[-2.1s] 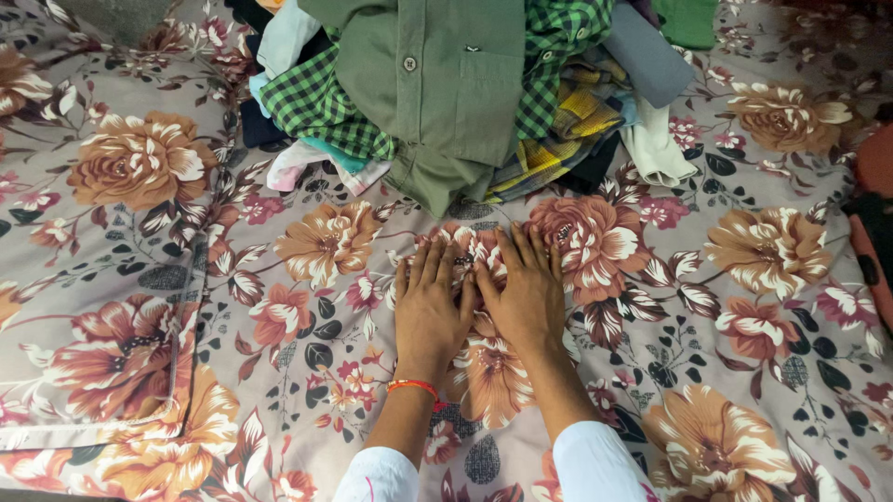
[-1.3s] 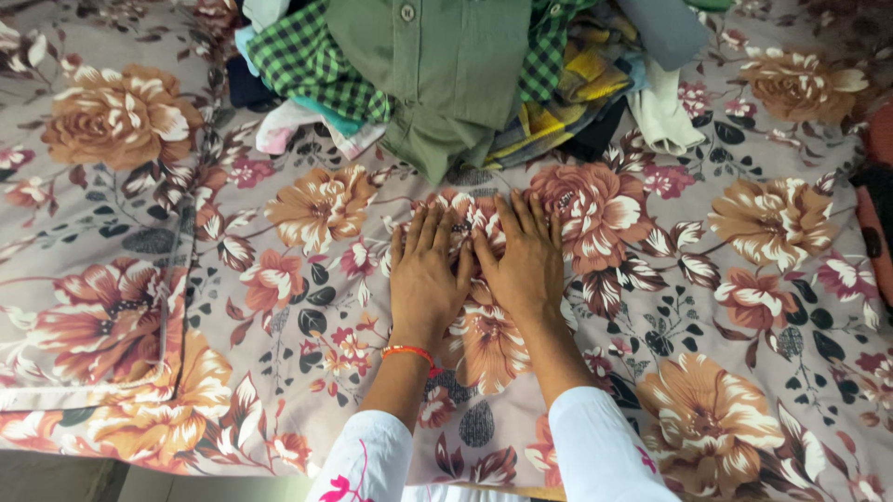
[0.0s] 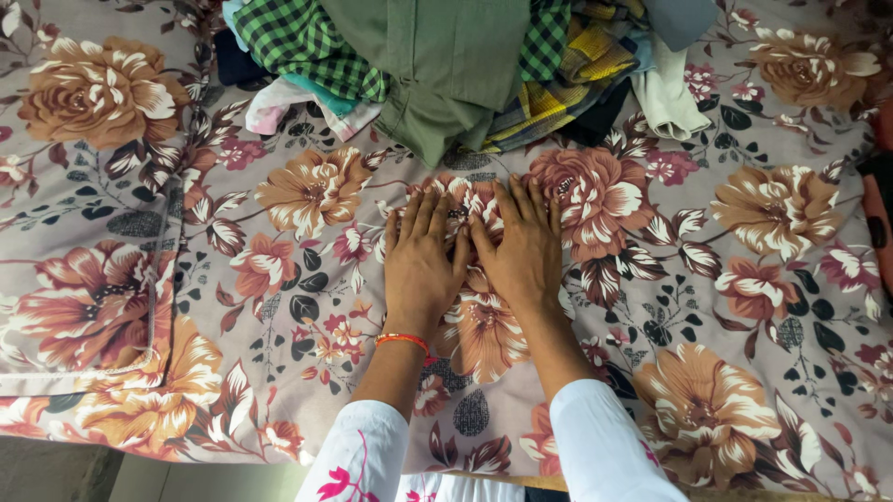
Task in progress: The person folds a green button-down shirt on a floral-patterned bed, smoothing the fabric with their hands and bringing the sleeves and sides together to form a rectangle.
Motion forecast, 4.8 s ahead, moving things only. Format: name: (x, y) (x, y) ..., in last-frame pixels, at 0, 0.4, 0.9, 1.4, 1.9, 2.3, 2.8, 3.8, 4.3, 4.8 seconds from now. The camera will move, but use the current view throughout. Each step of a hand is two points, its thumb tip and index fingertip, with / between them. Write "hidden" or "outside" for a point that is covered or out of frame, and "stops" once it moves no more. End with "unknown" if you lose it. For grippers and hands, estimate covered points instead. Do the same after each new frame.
olive green button-down shirt: (435, 59) (435, 59) (435, 59) (368, 49) (359, 189) (361, 202) (374, 198) (364, 204) (382, 233) (383, 215)
left hand: (464, 233)/(442, 196) (462, 233)/(441, 195) (465, 235)/(444, 200) (465, 237)/(441, 203) (458, 257)/(449, 227) (465, 260)/(451, 225) (448, 348)/(459, 322) (447, 164)/(437, 145) (416, 130)/(385, 104) (352, 74)/(340, 66)
right hand: (474, 217)/(499, 180) (474, 218)/(495, 181) (479, 90)/(551, 44) (451, 161)/(449, 140) (456, 249)/(474, 222) (456, 247)/(480, 224) (461, 249)/(478, 241) (445, 255)/(470, 253) (467, 227)/(490, 189) (466, 193)/(470, 154)

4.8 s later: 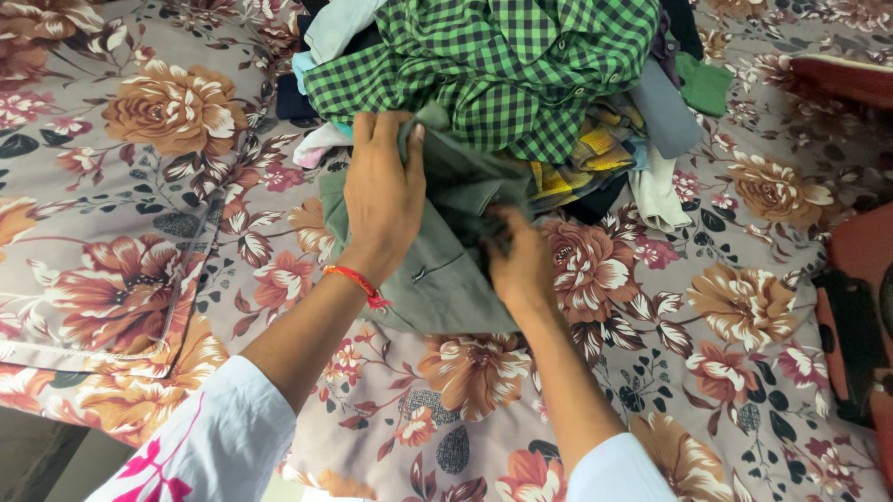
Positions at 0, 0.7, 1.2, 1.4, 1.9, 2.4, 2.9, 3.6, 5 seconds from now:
olive green button-down shirt: (440, 237) (545, 264) (517, 274) (515, 274) (521, 274) (522, 306) (520, 321) (493, 326) (430, 255)
left hand: (417, 130)/(406, 122) (387, 130)/(371, 110) (445, 238)/(442, 173) (448, 257)/(450, 243) (462, 312)/(458, 311) (455, 327)/(466, 266) (406, 287)/(398, 217) (332, 306)/(297, 326) (272, 257)/(223, 215)
right hand: (482, 238)/(491, 206) (776, 243)/(772, 199) (586, 278)/(596, 226) (595, 304)/(584, 250) (592, 318)/(584, 283) (575, 343)/(583, 302) (632, 381)/(640, 361) (534, 303)/(540, 286) (345, 164)/(343, 150)

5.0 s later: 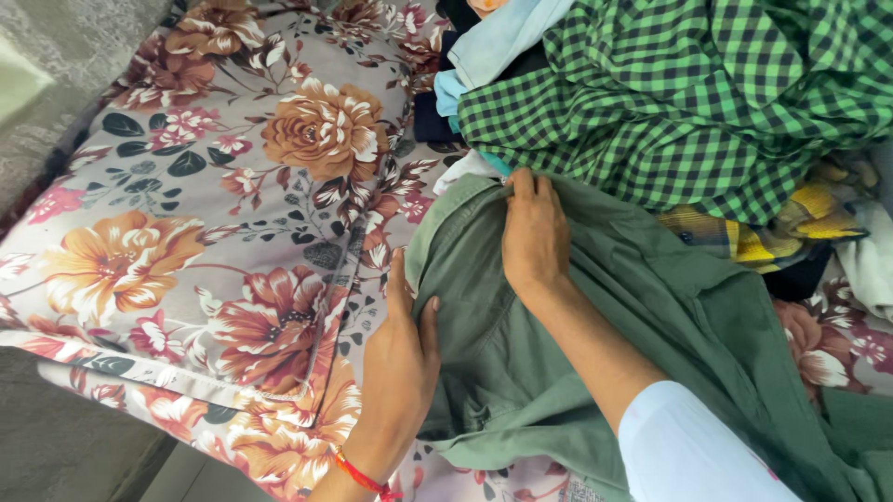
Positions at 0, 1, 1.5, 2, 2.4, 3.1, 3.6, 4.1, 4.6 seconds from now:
olive green button-down shirt: (614, 328) (574, 340) (565, 337) (572, 351) (579, 371) (576, 371) (631, 368) (583, 350) (591, 350)
left hand: (433, 304)/(391, 252) (451, 325)/(404, 254) (537, 378)/(517, 348) (539, 425)/(540, 408) outside/(572, 500) (715, 416)/(761, 381) outside (712, 395)/(736, 381) (709, 399)/(741, 376)
right hand: (510, 196)/(511, 179) (473, 255)/(491, 207) (537, 262)/(552, 227) (703, 372)/(748, 358) outside/(853, 492) outside/(847, 403) outside outside outside

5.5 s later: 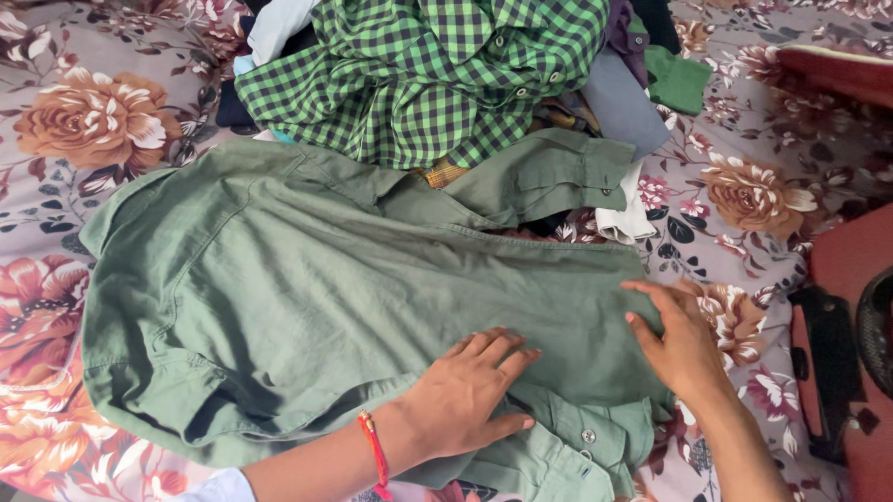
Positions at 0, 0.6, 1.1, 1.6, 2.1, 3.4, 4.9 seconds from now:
olive green button-down shirt: (366, 310) (365, 303) (376, 309) (384, 315) (404, 326) (391, 308) (382, 273)
left hand: (527, 424)/(536, 352) (528, 432)/(531, 403) outside outside outside (359, 208)/(363, 168) (404, 199)/(387, 145)
right hand: (631, 320)/(632, 284) (634, 319)/(633, 284) (642, 300)/(660, 258) (644, 426)/(705, 400) (693, 417)/(699, 378) (435, 253)/(454, 220) (511, 176)/(501, 165)

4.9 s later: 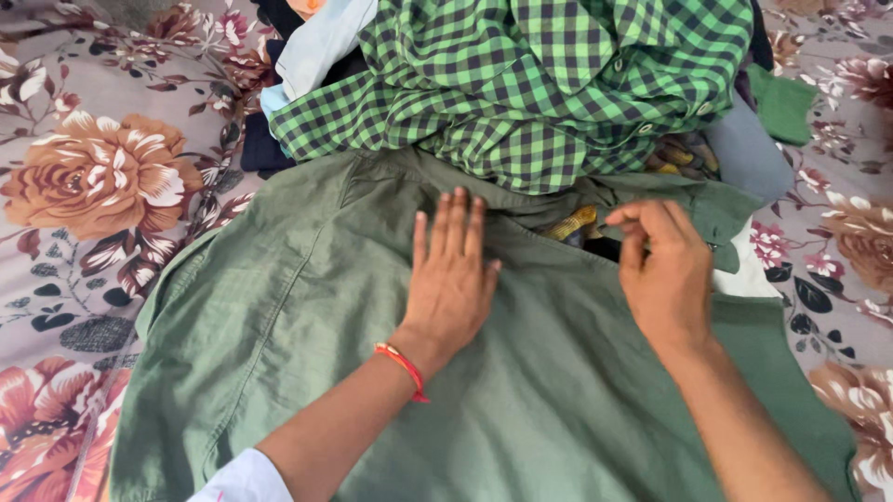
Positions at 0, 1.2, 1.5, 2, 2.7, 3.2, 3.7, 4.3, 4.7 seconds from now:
olive green button-down shirt: (467, 349) (480, 350) (483, 350) (476, 350) (516, 384) (513, 380) (523, 421) (501, 395) (501, 373)
left hand: (494, 260)/(474, 195) (653, 321)/(656, 255) (699, 360)/(693, 291) (698, 346)/(683, 282) outside outside outside outside outside
right hand: (638, 232)/(623, 218) (772, 288)/(803, 255) (795, 287)/(795, 292) (794, 259)/(822, 256) outside outside/(872, 483) outside outside outside

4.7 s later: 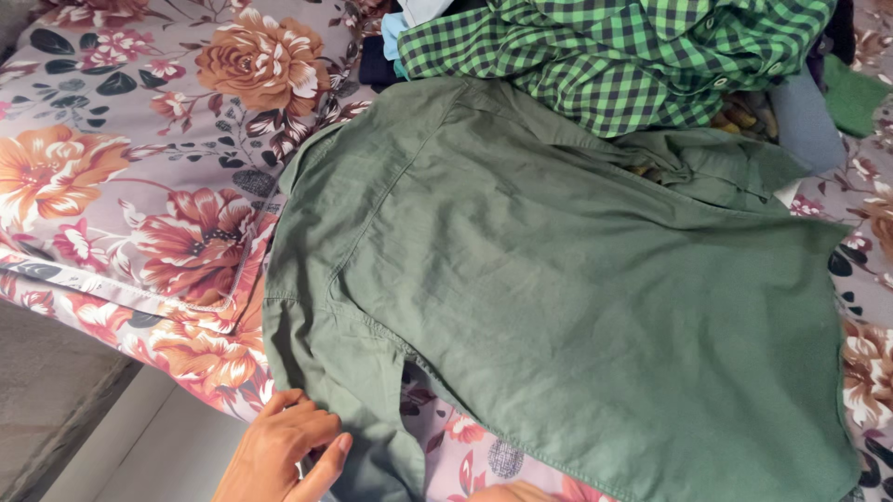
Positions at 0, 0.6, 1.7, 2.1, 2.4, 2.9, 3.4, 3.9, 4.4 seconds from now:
olive green button-down shirt: (551, 286) (552, 292) (529, 305) (537, 297) (537, 297) (537, 297) (530, 247) (512, 233) (474, 218)
left hand: (348, 446)/(331, 442) (363, 428)/(378, 413) outside/(532, 482) (558, 366)/(575, 316) (516, 302)/(504, 240) (329, 223)/(304, 181) (301, 199)/(252, 179) (296, 205)/(275, 192) (277, 201)/(223, 167)
right hand: (488, 501)/(487, 484) (510, 458)/(502, 443) outside/(748, 491) (714, 436)/(701, 410) (640, 354)/(679, 311) (570, 290)/(600, 260) (407, 144)/(401, 135) (369, 124)/(367, 119) (338, 115)/(339, 94)

